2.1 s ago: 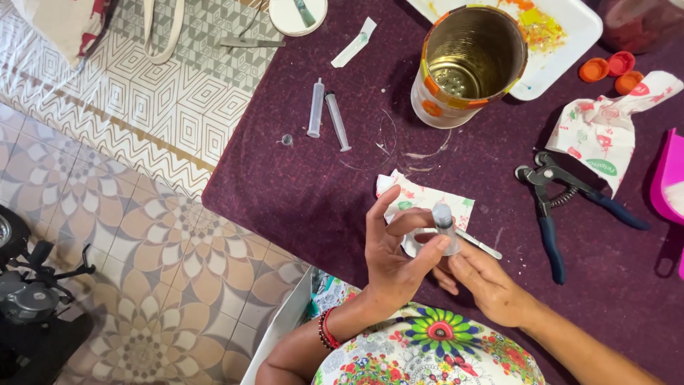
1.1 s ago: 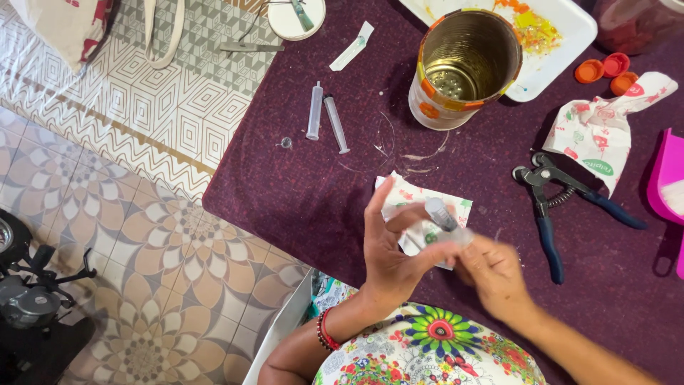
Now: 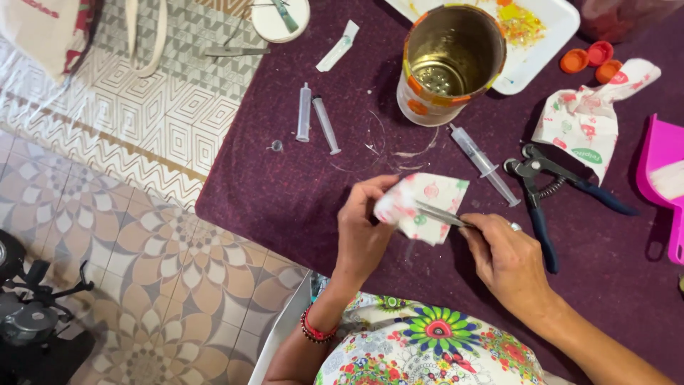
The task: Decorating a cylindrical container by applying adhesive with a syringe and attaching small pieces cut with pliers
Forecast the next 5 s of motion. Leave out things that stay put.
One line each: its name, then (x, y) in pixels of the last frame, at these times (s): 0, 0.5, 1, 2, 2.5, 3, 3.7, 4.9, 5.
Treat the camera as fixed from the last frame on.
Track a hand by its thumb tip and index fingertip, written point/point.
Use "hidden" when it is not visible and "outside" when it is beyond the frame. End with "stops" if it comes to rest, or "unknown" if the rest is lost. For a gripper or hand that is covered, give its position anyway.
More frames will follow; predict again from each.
white printed paper napkin: (421, 206) (421, 168) (418, 169) (380, 156) (374, 153) (430, 185) (398, 184) (431, 192) (425, 188)
metal tweezers: (444, 215) (423, 194) (423, 211) (406, 218) (434, 214) (427, 182) (406, 218) (438, 183) (429, 179)
left hand: (402, 209)/(386, 202) (398, 186)/(387, 173) (413, 189)/(413, 186) (383, 171)/(385, 170) (362, 162)/(362, 169) (395, 203)/(413, 185) (384, 188)/(396, 189) (422, 199)/(409, 208) (428, 200)/(409, 202)
right hand: (465, 230)/(462, 223) (432, 216)/(425, 211) (436, 226)/(426, 214) (424, 253)/(424, 258) (464, 252)/(492, 269) (445, 212)/(469, 224) (411, 237)/(436, 251) (451, 228)/(464, 255) (443, 228)/(457, 255)

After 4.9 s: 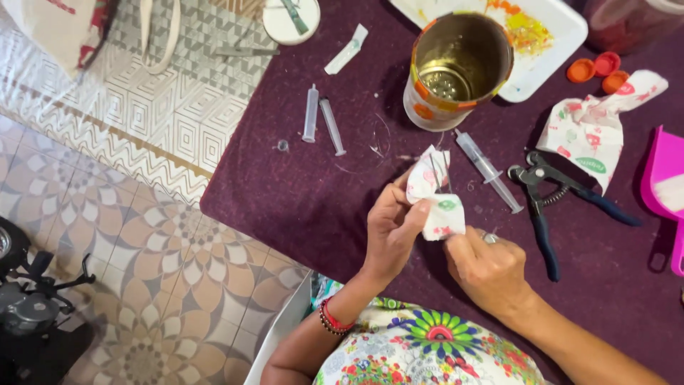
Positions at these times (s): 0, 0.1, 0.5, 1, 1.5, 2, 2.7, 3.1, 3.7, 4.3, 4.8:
white printed paper napkin: (435, 195) (429, 191) (419, 184) (430, 158) (489, 197) (477, 219) (460, 177) (436, 203) (452, 210) (435, 198) (484, 221)
metal tweezers: (442, 187) (433, 183) (432, 229) (487, 212) (540, 195) (514, 207) (508, 195) (503, 185) stops
left hand: (427, 202)/(412, 211) (432, 204)/(413, 205) (420, 189)/(422, 167) (427, 165)/(427, 144) (510, 224)/(490, 180) (459, 233)/(487, 204) (447, 223)/(461, 207) (434, 212)/(439, 199) (472, 251)/(463, 175) (435, 189)/(442, 178) (472, 207)/(493, 208)
right hand: (454, 232)/(466, 259) (446, 232)/(459, 259) (434, 244)/(445, 270) (483, 274)/(501, 308) (521, 236)/(539, 256) (513, 230)/(535, 212) (448, 219)/(432, 194) (440, 231)/(443, 190) (468, 199)/(451, 186) (434, 233)/(442, 202) (479, 218)/(480, 205)

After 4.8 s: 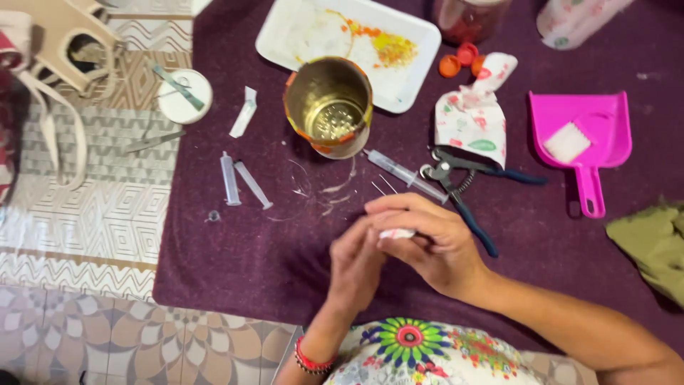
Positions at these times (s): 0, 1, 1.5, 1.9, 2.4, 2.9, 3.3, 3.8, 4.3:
large clear plastic syringe: (406, 175) (406, 175) (406, 175) (406, 175) (400, 173) (429, 145) (435, 150) stops
white printed paper napkin: (395, 233) (344, 62) outside (325, 27) (328, 35) stops
metal tweezers: (386, 187) (386, 187) (386, 187) (386, 187) (386, 187) (386, 187) (391, 202) (411, 165) (424, 169)
decorated cylindrical tin can: (329, 107) (329, 107) (329, 107) (329, 107) (333, 105) (315, 168) (338, 173) (347, 180) (344, 179)
left hand: (376, 227)/(399, 219) (396, 240)/(330, 182) (356, 218)/(360, 208) (340, 221)/(352, 203) (342, 138)/(337, 136) (258, 145)/(274, 153) (291, 147)/(310, 148) (299, 151)/(320, 137) (248, 146)/(248, 132)
right hand: (375, 240)/(373, 228) (427, 155)/(415, 150) (318, 9)/(327, 0) outside (413, 215)/(401, 202) (450, 186)/(442, 174) (416, 231)/(409, 218) (427, 155)/(425, 142) (363, 28)/(392, 14)

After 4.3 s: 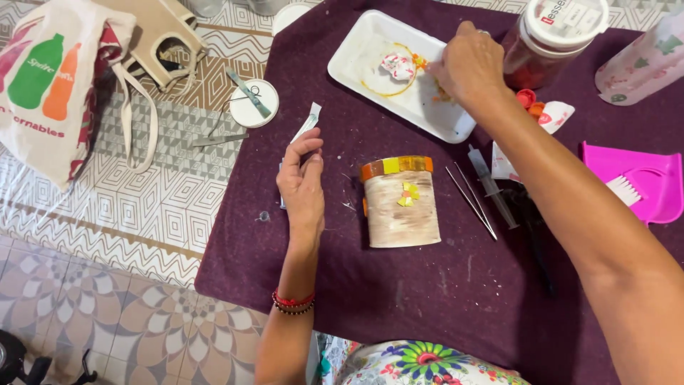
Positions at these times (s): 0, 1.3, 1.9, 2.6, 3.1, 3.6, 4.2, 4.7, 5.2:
blue-handled tile cutting pliers: (531, 219) (531, 219) (531, 219) (531, 219) (541, 221) (569, 248) (492, 319) stops
small yellow mosaic tile: hidden hidden hidden (491, 239) (482, 272) (473, 267) (459, 263) (465, 273) (463, 272)
left hand: (317, 156)/(321, 145) (350, 159)/(362, 146) (420, 61)/(432, 52) (483, 245)/(490, 229) (485, 280)/(485, 263) (476, 277)/(473, 257) (463, 271)/(459, 252) (472, 282)/(469, 264) (469, 279)/(469, 263)
right hand: (430, 63)/(459, 53) (440, 70)/(461, 60) (453, 59)/(448, 62) (543, 293)/(614, 237) (536, 282)/(601, 226) (574, 300)/(592, 282) outside/(476, 361) outside/(478, 346) (499, 374)/(487, 354)

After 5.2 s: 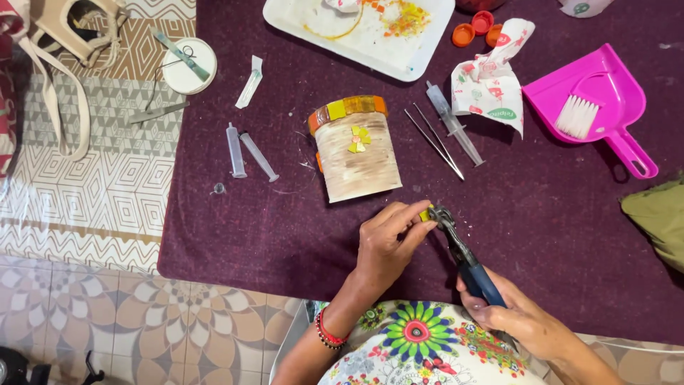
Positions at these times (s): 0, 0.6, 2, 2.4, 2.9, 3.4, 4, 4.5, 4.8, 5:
small yellow mosaic tile: (425, 215) (425, 219) (426, 228) (427, 227) (428, 212) (427, 221) (428, 222) (424, 227) stops
left hand: (432, 221)/(430, 204) (433, 227)/(423, 198) (438, 239)/(437, 217) (437, 234)/(437, 214) (422, 222)/(437, 201) (423, 229)/(438, 201) (430, 237)/(420, 194) (427, 236)/(424, 228) stops
right hand: (472, 311)/(460, 295) (486, 325)/(458, 301) (465, 331)/(461, 322) (461, 322)/(460, 316) (489, 320)/(455, 301) (475, 331)/(439, 302) (470, 329)/(445, 307) stops

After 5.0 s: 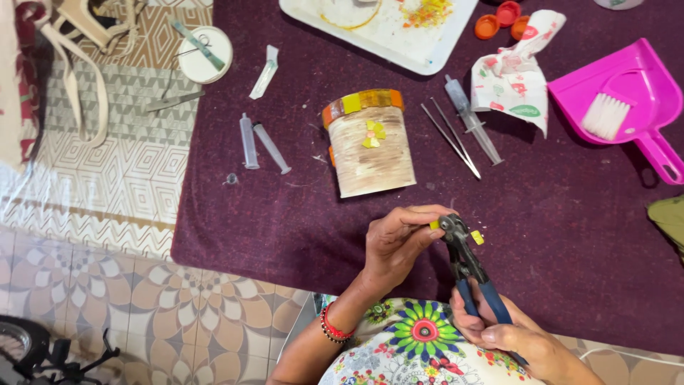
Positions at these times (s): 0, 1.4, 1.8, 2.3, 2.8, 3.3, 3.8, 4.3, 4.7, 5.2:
small yellow mosaic tile: (435, 225) (433, 224) (434, 224) (434, 225) (436, 223) (436, 222) (443, 221) stops
left hand: (439, 233)/(435, 224) (437, 234)/(432, 225) (437, 234)/(433, 225) (438, 233)/(433, 224) (440, 232)/(436, 222) (440, 231)/(436, 222) (445, 229)/(453, 210) (448, 228)/(454, 210) (448, 228)/(455, 209) (452, 233)/(447, 203)
right hand: (483, 332)/(452, 309) (482, 333)/(452, 308) (484, 332)/(451, 310) (480, 331)/(449, 308) (481, 329)/(458, 310) (472, 325)/(464, 315) (497, 334)/(461, 306) (493, 333)/(451, 300) (482, 329)/(451, 304) (489, 328)/(459, 310)

